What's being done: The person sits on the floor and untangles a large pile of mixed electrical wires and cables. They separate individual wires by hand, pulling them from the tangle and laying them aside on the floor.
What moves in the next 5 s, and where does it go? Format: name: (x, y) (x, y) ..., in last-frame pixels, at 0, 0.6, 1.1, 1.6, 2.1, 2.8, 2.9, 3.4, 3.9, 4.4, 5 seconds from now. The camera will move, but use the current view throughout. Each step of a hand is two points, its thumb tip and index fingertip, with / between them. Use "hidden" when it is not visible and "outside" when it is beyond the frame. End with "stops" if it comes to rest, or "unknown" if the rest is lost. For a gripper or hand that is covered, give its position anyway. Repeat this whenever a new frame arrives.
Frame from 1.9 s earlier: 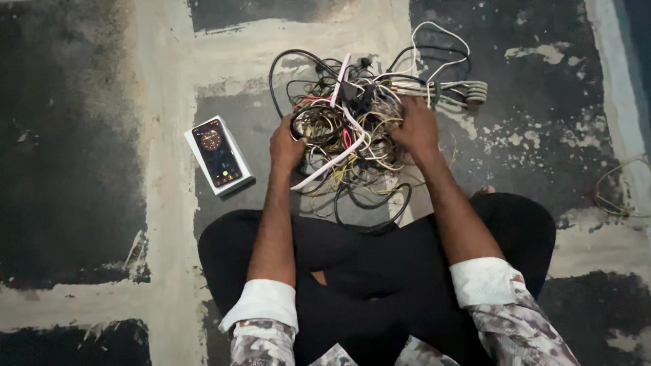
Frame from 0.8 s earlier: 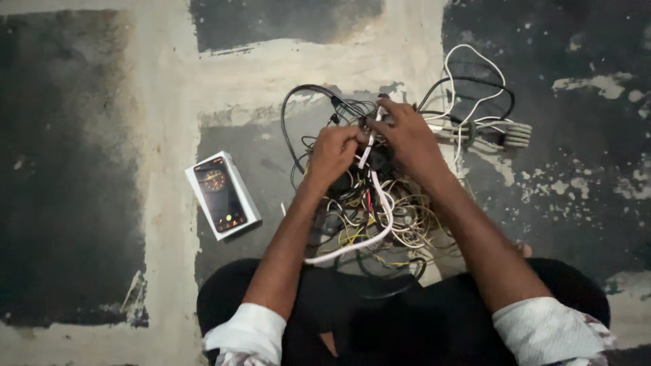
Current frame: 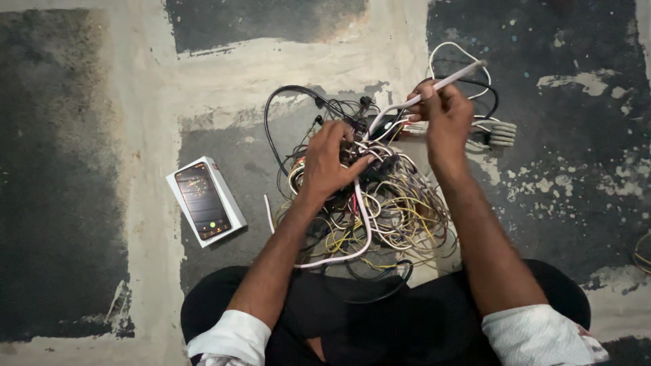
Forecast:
thick white cable: (364, 211) (362, 200) (356, 199) (360, 192) (382, 131) (395, 115) (399, 109) (421, 86) (429, 80) (464, 71) (572, 114)
left hand: (371, 158)/(350, 136) (364, 160)/(361, 134) (372, 178)/(363, 141) (371, 176)/(362, 146) (371, 174)/(360, 140) (371, 174)/(360, 148) stops
right hand: (426, 87)/(419, 89) (380, 109)/(371, 104) (398, 105)/(396, 110) (420, 89)/(411, 102) (386, 115)/(384, 114) (403, 108)/(406, 101) (383, 125)/(384, 116) (393, 112)/(393, 106) (403, 114)/(407, 105) (441, 96)/(438, 86) (622, 79)/(626, 71)

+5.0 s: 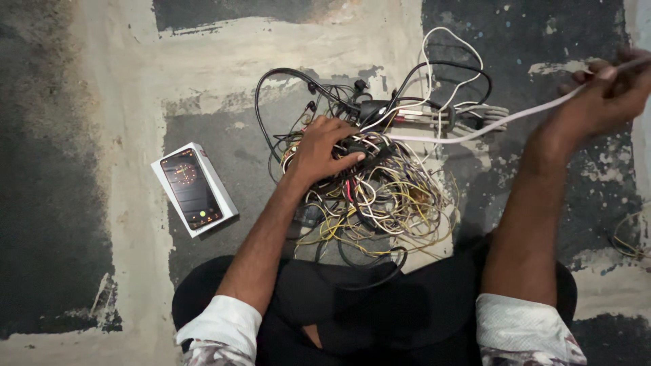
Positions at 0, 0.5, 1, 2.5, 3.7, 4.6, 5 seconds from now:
thick white cable: (565, 100) (483, 50) (411, 70) (340, 6) (497, 92) outside (633, 260)
tangled pile of wires: (366, 177) (380, 163) stops
left hand: (362, 158)/(355, 132) (329, 114)/(337, 104) (335, 154)/(344, 164) (294, 90)/(301, 92) (395, 164)/(397, 158) (382, 186)/(386, 167) (377, 185)/(382, 174)
right hand: (611, 67)/(616, 59) (504, 67)/(489, 52) (455, 75)/(457, 59) (406, 99)/(390, 100) (421, 222)/(440, 194) (621, 292)/(631, 290) (606, 293)/(616, 285)

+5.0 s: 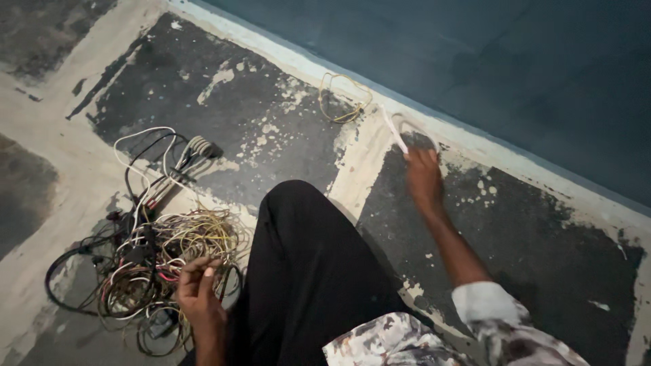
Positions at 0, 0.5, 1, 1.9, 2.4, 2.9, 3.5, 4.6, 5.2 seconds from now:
thick white cable: (395, 130) (296, 147) (230, 233) (213, 260) (218, 258) (222, 256) (221, 258) (218, 210) (210, 143)
left hand: (210, 270)/(205, 260) (243, 265)/(249, 258) (208, 282)/(177, 257) (186, 281)/(171, 280) (170, 280)/(163, 274) (161, 277)/(157, 267) (156, 280)/(155, 268) (282, 274)/(277, 269) (232, 267)/(225, 262)
right hand: (410, 158)/(409, 149) (335, 176)/(330, 166) (278, 234)/(263, 227) (257, 256)/(243, 241) (269, 251)/(253, 212) (276, 259)/(256, 226) (268, 265)/(249, 237) (250, 260)/(228, 240) (274, 179)/(275, 149)

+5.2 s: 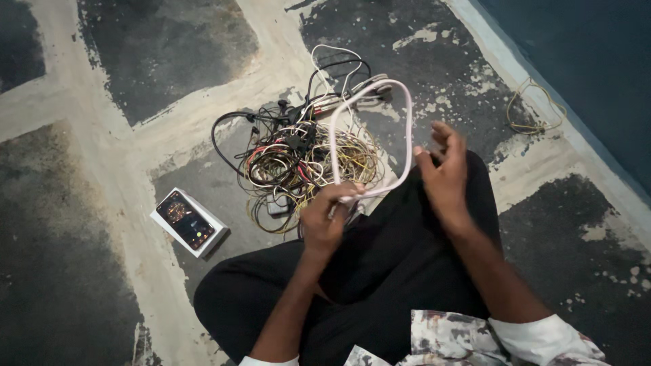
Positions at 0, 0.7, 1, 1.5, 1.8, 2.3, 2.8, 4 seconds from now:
thick white cable: (399, 85) (416, 117) (406, 125) (360, 161) (408, 163) (538, 154) (501, 207) (530, 222)
left hand: (350, 198)/(351, 189) (295, 173)/(296, 165) (300, 171)/(298, 161) (315, 175)/(306, 151) (302, 177)/(298, 162) (268, 190)/(266, 181) (267, 193)/(267, 187) (241, 192)/(243, 189)
right hand: (417, 145)/(433, 121) (444, 130)/(418, 126) (402, 171)/(396, 155) (378, 219)/(369, 212) (428, 207)/(422, 200) (527, 207)/(526, 201) (505, 226)/(502, 218) (295, 162)/(294, 159)

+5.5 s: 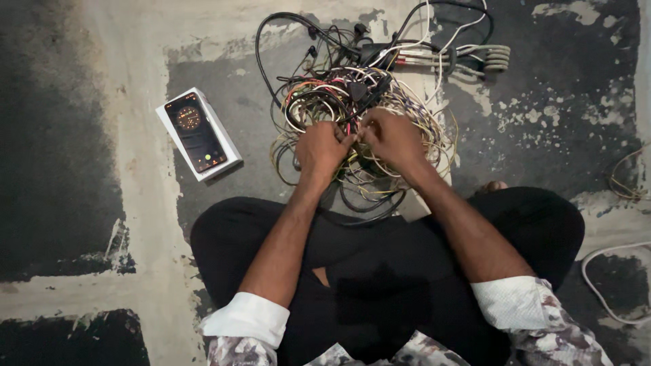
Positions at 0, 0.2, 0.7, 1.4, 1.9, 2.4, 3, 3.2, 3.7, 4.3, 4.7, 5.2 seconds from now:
thin red wire: (349, 128) (346, 129) (341, 133) (353, 151) (347, 154) (347, 151) (319, 79) (296, 81) (307, 93) (312, 86) (307, 92) (316, 93)
left hand: (355, 139)/(340, 143) (353, 136)/(340, 141) (341, 145)/(332, 144) (355, 176)/(341, 175) (343, 120)/(337, 112) (327, 81)/(327, 77) (296, 65)/(293, 65) (256, 68)/(253, 70) (267, 92)/(265, 96) (310, 105)/(286, 95) (305, 114)/(286, 110) (331, 113)/(323, 117)
right hand: (362, 135)/(366, 127) (358, 145)/(356, 133) (366, 142)/(371, 131) (358, 146)/(356, 140) (363, 128)/(362, 111) (345, 137)/(351, 119) (345, 142)/(356, 113) (346, 142)/(358, 111) (355, 129)/(366, 107) (346, 125)/(345, 108) (344, 129)/(342, 111) (350, 136)/(334, 119)

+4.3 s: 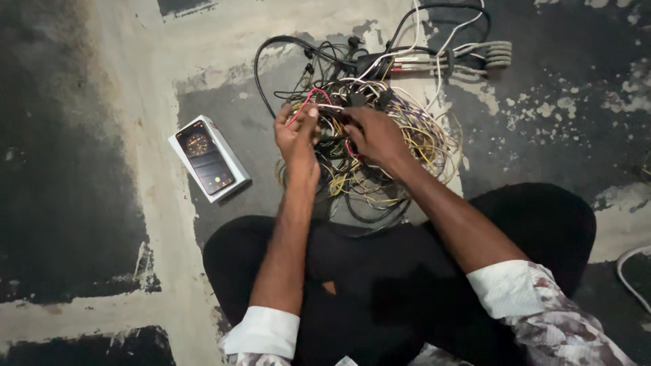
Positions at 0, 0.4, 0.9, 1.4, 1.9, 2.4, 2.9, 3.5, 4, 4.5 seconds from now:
thin red wire: (313, 94) (310, 100) (318, 99) (325, 103) (323, 99) (325, 101) (320, 106) (331, 106) (334, 124) (330, 98)
left hand: (313, 111)/(291, 104) (309, 120)/(293, 118) (333, 118)/(327, 122) (330, 115)/(333, 116) (332, 114)/(335, 117) (332, 113)/(335, 114) (329, 113)/(331, 119) (329, 116)/(328, 120) (332, 141)/(331, 136) (317, 114)/(315, 110)
right hand: (348, 128)/(346, 111) (346, 132)/(344, 115) (354, 138)/(337, 123) (346, 130)/(342, 112) (337, 123)/(335, 117) (335, 126)/(335, 113) (333, 130)/(338, 133) (335, 140)/(333, 133) (340, 123)/(338, 124) (352, 102)/(347, 105)

